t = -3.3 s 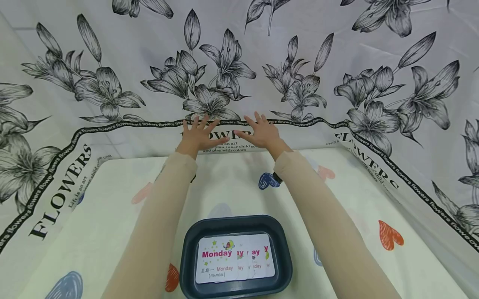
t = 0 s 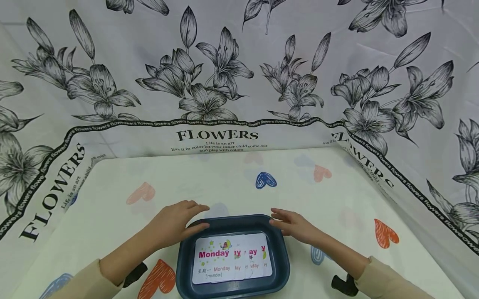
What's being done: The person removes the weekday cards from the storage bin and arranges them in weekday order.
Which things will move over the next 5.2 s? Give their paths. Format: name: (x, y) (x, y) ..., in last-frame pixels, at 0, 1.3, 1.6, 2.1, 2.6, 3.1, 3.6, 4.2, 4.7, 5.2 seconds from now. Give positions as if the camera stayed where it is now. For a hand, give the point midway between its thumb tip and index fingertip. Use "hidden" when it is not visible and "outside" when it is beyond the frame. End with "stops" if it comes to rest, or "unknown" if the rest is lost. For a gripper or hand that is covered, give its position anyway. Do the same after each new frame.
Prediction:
Monday flashcard: (214, 258) (213, 257) (212, 257) (212, 257) (212, 258) (214, 258) (222, 245) (228, 190) (239, 166) (242, 164)
left hand: (203, 220) (212, 258) (210, 259) (209, 262) (208, 264) (212, 260) (217, 248) (223, 191) (232, 166) (236, 164)
right hand: (266, 217) (265, 228) stops

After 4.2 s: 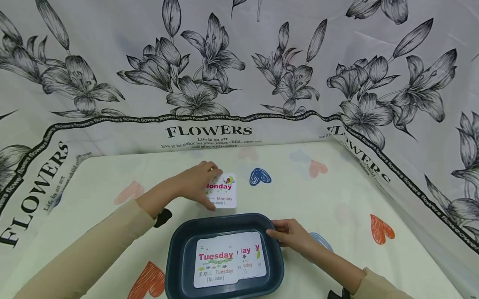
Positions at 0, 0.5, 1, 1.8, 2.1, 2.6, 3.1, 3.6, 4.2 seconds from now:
Monday flashcard: (220, 190) (232, 163) stops
left hand: (215, 192) (225, 163) (229, 161) (230, 162) (229, 161) (227, 173) (207, 194) (194, 206) (211, 252)

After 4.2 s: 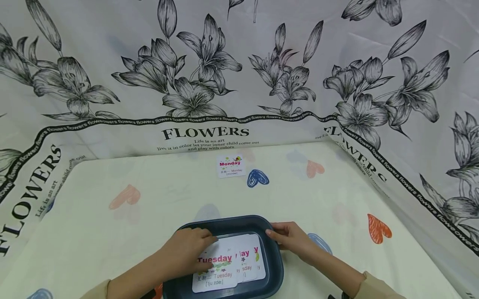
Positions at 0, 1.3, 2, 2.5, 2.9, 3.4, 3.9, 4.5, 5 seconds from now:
Tuesday flashcard: (215, 264) (215, 264) (212, 263) (211, 262) (211, 262) (214, 257) (210, 228) (198, 197) (195, 184)
left hand: (210, 255) (212, 271) (211, 270) (207, 269) (207, 266) (209, 261) (202, 230) (192, 199) (188, 187)

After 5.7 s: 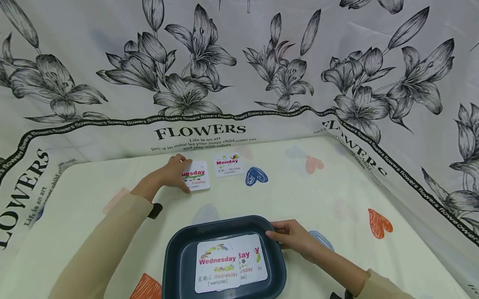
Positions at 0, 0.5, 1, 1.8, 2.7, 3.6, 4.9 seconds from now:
left hand: (185, 176) (185, 171) (187, 171) (189, 176) (193, 201) (210, 237) (219, 269)

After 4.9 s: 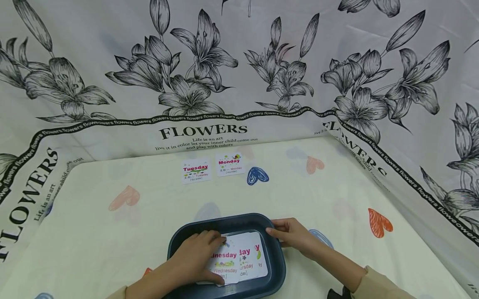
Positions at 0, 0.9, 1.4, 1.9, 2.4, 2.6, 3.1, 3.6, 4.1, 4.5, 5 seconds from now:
Wednesday flashcard: (218, 259) (218, 261) (218, 260) (217, 262) (219, 260) (220, 254) (209, 238) (185, 209) (167, 191) (159, 182) (160, 175)
left hand: (220, 264) (218, 263) (218, 264) (219, 266) (219, 264) (218, 259) (207, 241) (183, 210) (164, 192) (155, 183) (156, 176)

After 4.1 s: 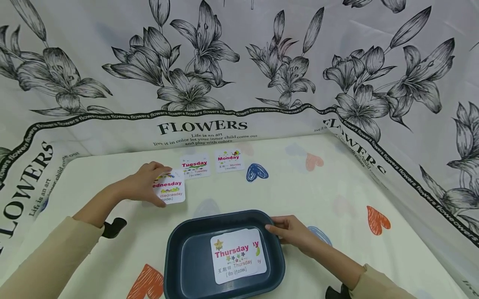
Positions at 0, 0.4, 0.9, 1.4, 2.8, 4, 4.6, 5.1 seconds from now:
Wednesday flashcard: (166, 187) (158, 178) (159, 171) stops
left hand: (163, 188) (153, 178) (155, 172) (155, 172) (165, 174) (190, 190) (216, 217) (235, 244)

